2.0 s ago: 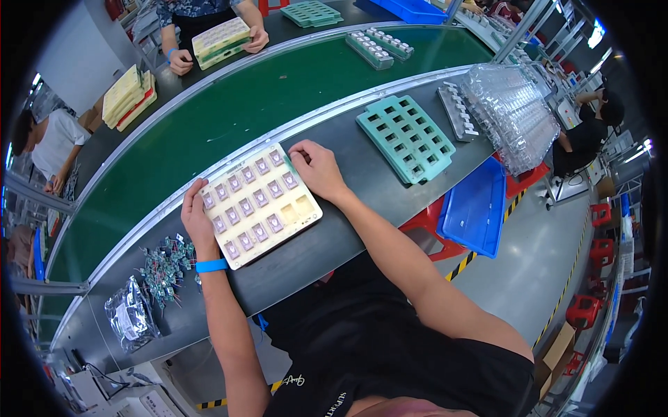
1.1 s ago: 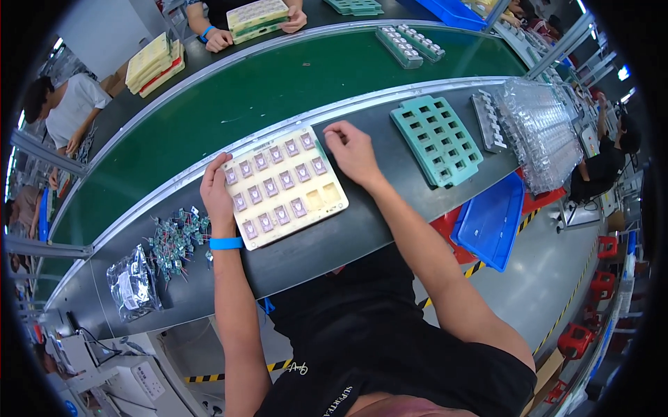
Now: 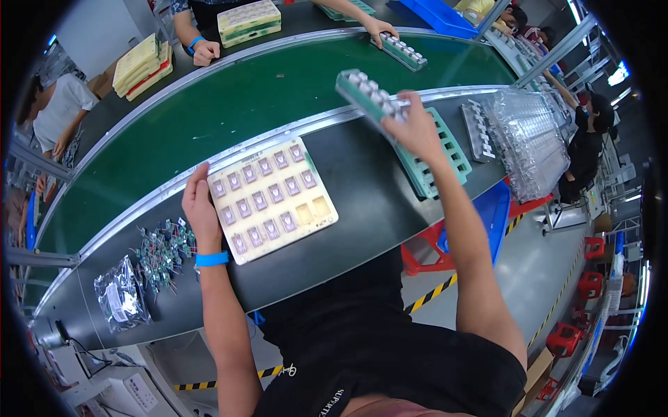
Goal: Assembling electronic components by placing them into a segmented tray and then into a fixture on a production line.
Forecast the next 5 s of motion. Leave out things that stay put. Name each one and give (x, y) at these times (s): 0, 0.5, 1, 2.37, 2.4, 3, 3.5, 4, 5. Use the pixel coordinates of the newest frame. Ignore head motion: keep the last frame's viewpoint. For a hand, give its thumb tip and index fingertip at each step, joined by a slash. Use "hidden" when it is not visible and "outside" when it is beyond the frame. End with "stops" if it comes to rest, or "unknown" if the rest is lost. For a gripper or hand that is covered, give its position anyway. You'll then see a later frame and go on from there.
clear strip tray of pink components: (371, 100) (370, 202) (371, 202) (367, 193) (368, 193) (371, 206) stops
narrow green strips: hidden (358, 210) (357, 206) (379, 200) (380, 201) (488, 126) (483, 128) (485, 113) (396, 19)
empty clear strip tray: (478, 130) (478, 130) (478, 130) (478, 130) (478, 130) (478, 130) (473, 127) (476, 119) (387, 19)
left hand: (202, 179)/(205, 164) (356, 244)/(358, 229) (368, 229)/(354, 210) (374, 239)/(379, 213) (374, 240)/(381, 214) (279, 269)/(287, 255) (259, 276)/(264, 264) (260, 285)/(263, 273) (259, 307)/(266, 294)
right hand: (386, 122)/(402, 97) (384, 229)/(398, 199) (393, 217)/(387, 210) (392, 237)/(394, 213) (393, 237)/(396, 213) (488, 142)/(492, 138) (477, 148)/(490, 140) (491, 143)/(496, 128) (388, 29)/(405, 16)

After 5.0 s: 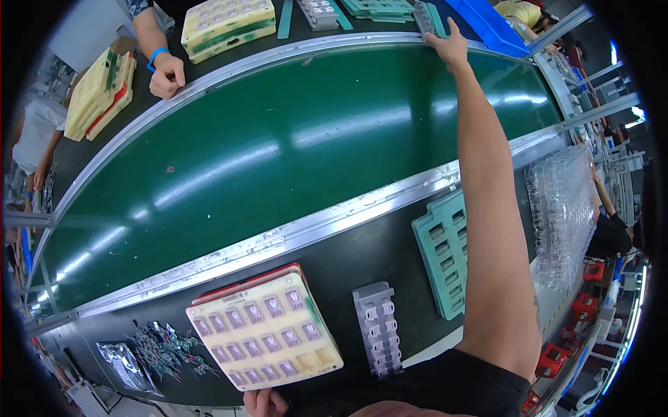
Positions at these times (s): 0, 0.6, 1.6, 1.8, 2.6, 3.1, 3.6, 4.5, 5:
green grid cover plate: (444, 250) (444, 250) (444, 250) (444, 250) (444, 250) (444, 250) (444, 250) (444, 250) (463, 234)
narrow green strips: (437, 21) hidden (443, 33) stops
empty clear strip tray: (425, 20) hidden (431, 34) stops
small pink component: hidden hidden (387, 273) (412, 274) (327, 340) (324, 359) stops
small pink component: hidden hidden (367, 284) (358, 309) (306, 352) (305, 365) stops
left hand: (260, 390)/(266, 381) (273, 384)/(278, 383) (364, 280)/(353, 282) (353, 307)/(345, 304) (299, 341)/(296, 332) (254, 363)/(248, 355) (229, 363)/(225, 359) (222, 363)/(213, 354) (220, 355)/(210, 344)
right hand: (425, 34)/(449, 19) (439, 247)/(429, 238) (387, 268)/(385, 257) (418, 269)/(418, 253) (325, 325)/(328, 315) (322, 351)/(316, 337) (319, 348)/(306, 338) (412, 297)/(420, 282) (436, 270)/(449, 252)

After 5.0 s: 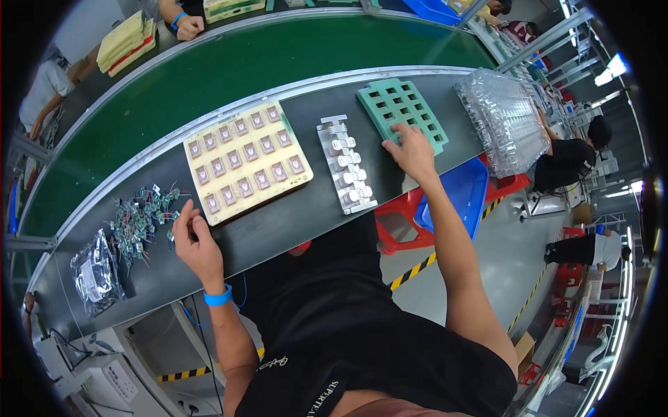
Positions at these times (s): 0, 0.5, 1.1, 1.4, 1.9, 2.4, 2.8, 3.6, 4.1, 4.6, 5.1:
green grid cover plate: (402, 115) (426, 91) (353, 72) (259, 180) (235, 162) (240, 157) stops
left hand: (195, 218)/(189, 202) (194, 217)/(188, 202) (187, 218)/(199, 195) (196, 218)/(208, 190) (194, 199)/(193, 175) (200, 187)/(197, 170) stops
right hand: (386, 144)/(395, 131) (445, 106)/(448, 99) (425, 100)/(426, 87) (334, 199)/(313, 202) (309, 126)/(305, 114) (306, 133)/(302, 122) (306, 138)/(303, 126) (308, 139)/(306, 126) (310, 138)/(306, 126) (290, 127)/(286, 108) (279, 130)/(276, 109)

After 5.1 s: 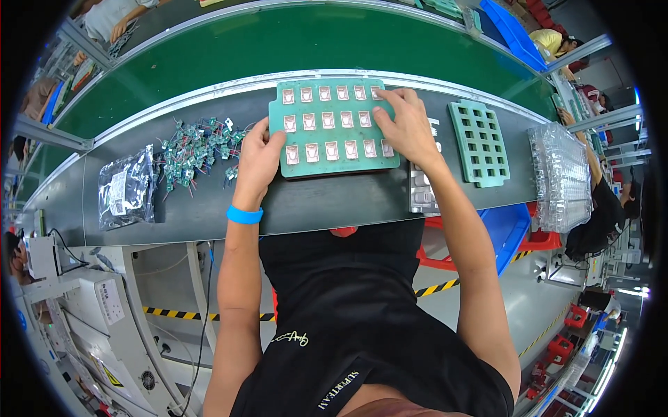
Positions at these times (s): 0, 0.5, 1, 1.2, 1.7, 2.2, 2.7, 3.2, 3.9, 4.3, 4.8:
cream segmented tray with red base: hidden (332, 132) (319, 78) (312, 55) (304, 51) (248, 84) stops
green grid cover plate: (334, 125) (332, 123) (316, 68) (309, 37) (303, 34) (243, 66) stops
small pink component: (387, 148) (387, 148) (376, 86) (355, 50) hidden hidden hidden hidden hidden hidden hidden
small pink component: (369, 148) (370, 148) (359, 90) (340, 52) hidden hidden hidden hidden hidden hidden hidden
left hand: (282, 131)/(285, 118) (285, 128)/(290, 128) (264, 85)/(273, 87) (263, 49)/(267, 53) (257, 44)/(257, 47) (201, 54)/(208, 50) (274, 115)/(277, 112) (354, 231)/(354, 225) (394, 237)/(393, 238) (221, 245)/(223, 246) (210, 238)/(218, 239)
right hand: (378, 111)/(380, 92) (393, 121)/(392, 114) (380, 68)/(375, 66) (358, 37)/(355, 37) (356, 33)/(356, 38) (436, 79)/(426, 70) (336, 259)/(321, 240) (255, 354)/(264, 335) (267, 351)/(265, 333) (307, 234)/(308, 234) (280, 251)/(268, 225)

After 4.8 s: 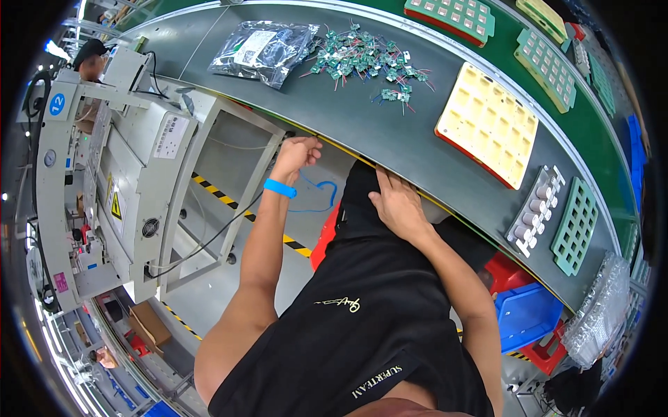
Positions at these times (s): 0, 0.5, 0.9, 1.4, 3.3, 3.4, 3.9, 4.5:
yellow-green ground wire: (350, 152) (353, 159) (345, 150) (320, 152) (321, 141) stops
left hand: (314, 140)/(320, 146) (295, 127)/(300, 128) (298, 128)/(303, 137) (290, 138)/(296, 135) (318, 143)/(323, 141) (320, 140)/(325, 135) (324, 145)/(329, 152) (321, 145)/(326, 140)
right hand: (375, 193)/(382, 163) (345, 158)/(348, 155) (307, 143)/(312, 144) (279, 150)/(282, 145) (323, 147)/(329, 148) (322, 145)/(330, 147) (331, 149)/(336, 152) (325, 147)/(334, 147)

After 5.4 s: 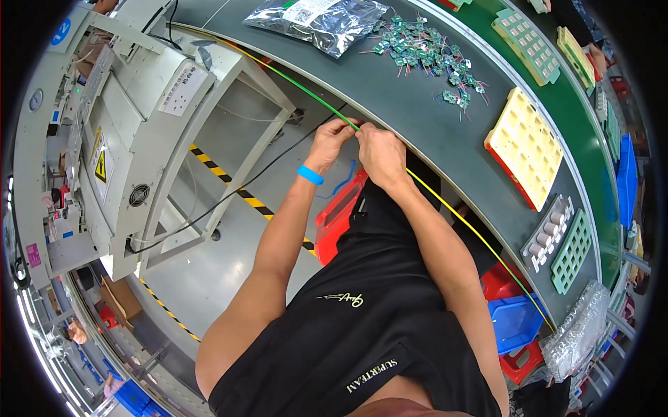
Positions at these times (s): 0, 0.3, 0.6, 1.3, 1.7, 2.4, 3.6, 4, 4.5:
left hand: (354, 127)/(359, 122) (345, 129)/(347, 129) (345, 127)/(346, 134) (341, 128)/(347, 126) (346, 124)/(348, 130) (345, 124)/(347, 120) (344, 132)/(348, 130) stops

